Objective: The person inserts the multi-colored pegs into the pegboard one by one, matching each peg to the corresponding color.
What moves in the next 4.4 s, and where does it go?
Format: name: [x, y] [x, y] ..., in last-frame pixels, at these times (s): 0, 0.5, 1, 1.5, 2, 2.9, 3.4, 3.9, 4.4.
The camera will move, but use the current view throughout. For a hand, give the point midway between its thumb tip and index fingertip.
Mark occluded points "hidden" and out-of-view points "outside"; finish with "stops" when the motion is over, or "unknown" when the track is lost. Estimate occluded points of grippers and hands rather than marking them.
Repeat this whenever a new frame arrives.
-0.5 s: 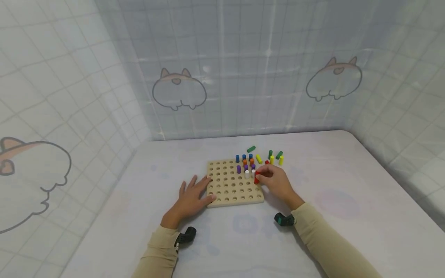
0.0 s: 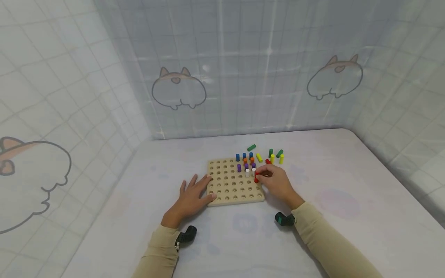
right hand: [251, 177] [251, 176] [251, 178] [265, 166] [263, 166] [257, 175] [255, 176] [259, 169] [264, 164]

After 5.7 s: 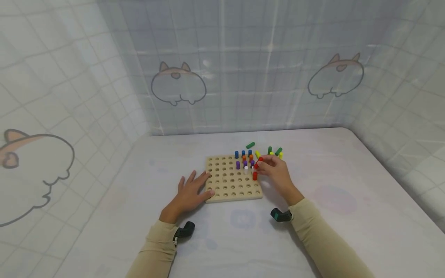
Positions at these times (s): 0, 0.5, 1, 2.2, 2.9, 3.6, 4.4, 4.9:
red peg: [258, 164] [255, 164] [251, 166] [247, 176] stops
right hand: [254, 161] [249, 163] [246, 166] [240, 177] [243, 174] [271, 156] [278, 153] [276, 155]

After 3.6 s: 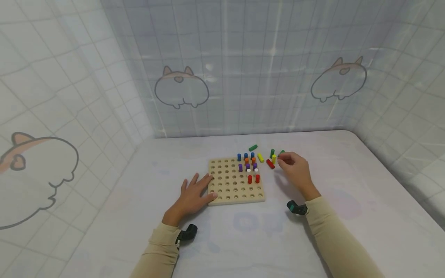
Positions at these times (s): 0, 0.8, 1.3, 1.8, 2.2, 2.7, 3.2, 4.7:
yellow peg: [283, 159] [283, 159] [283, 159] [282, 162] [281, 165] [275, 171] [270, 177] [259, 184]
right hand: [273, 160] [281, 156] [279, 158] [278, 160] [276, 164] [270, 169] [264, 175] [253, 183]

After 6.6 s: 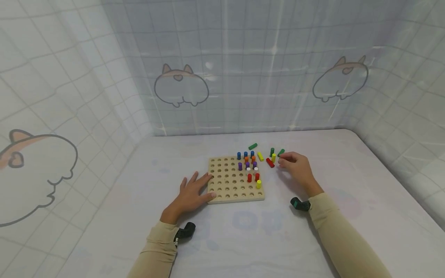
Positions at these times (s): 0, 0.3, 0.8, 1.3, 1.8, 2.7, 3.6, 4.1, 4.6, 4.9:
yellow peg: [274, 158] [274, 158] [274, 157] [274, 157] [278, 159] [275, 163] [266, 169] [259, 173] [255, 176] [252, 181]
right hand: [274, 159] [274, 156] [270, 156] [269, 157] [274, 157] [271, 161] [261, 167] [254, 170] [249, 175] [246, 180]

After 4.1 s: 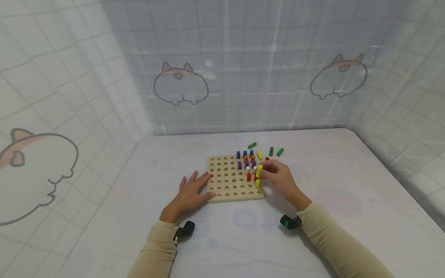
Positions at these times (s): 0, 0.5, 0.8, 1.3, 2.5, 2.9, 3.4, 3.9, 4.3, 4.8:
yellow peg: [259, 171] [254, 175] [251, 179] [250, 182] stops
right hand: [254, 169] [248, 174] [245, 179] [244, 181] [243, 181] [244, 180] [260, 163] [265, 158] stops

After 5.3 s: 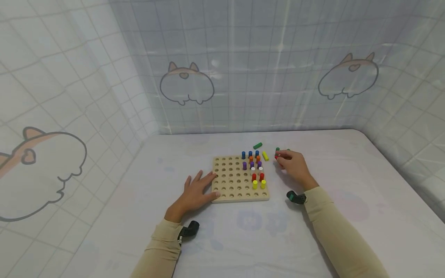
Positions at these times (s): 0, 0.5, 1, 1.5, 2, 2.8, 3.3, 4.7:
red peg: [277, 158] [276, 160] [266, 161] [258, 163] [252, 165] [246, 176] stops
right hand: [272, 155] [269, 155] [261, 156] [252, 159] [245, 163] [239, 174] [239, 178] [268, 156]

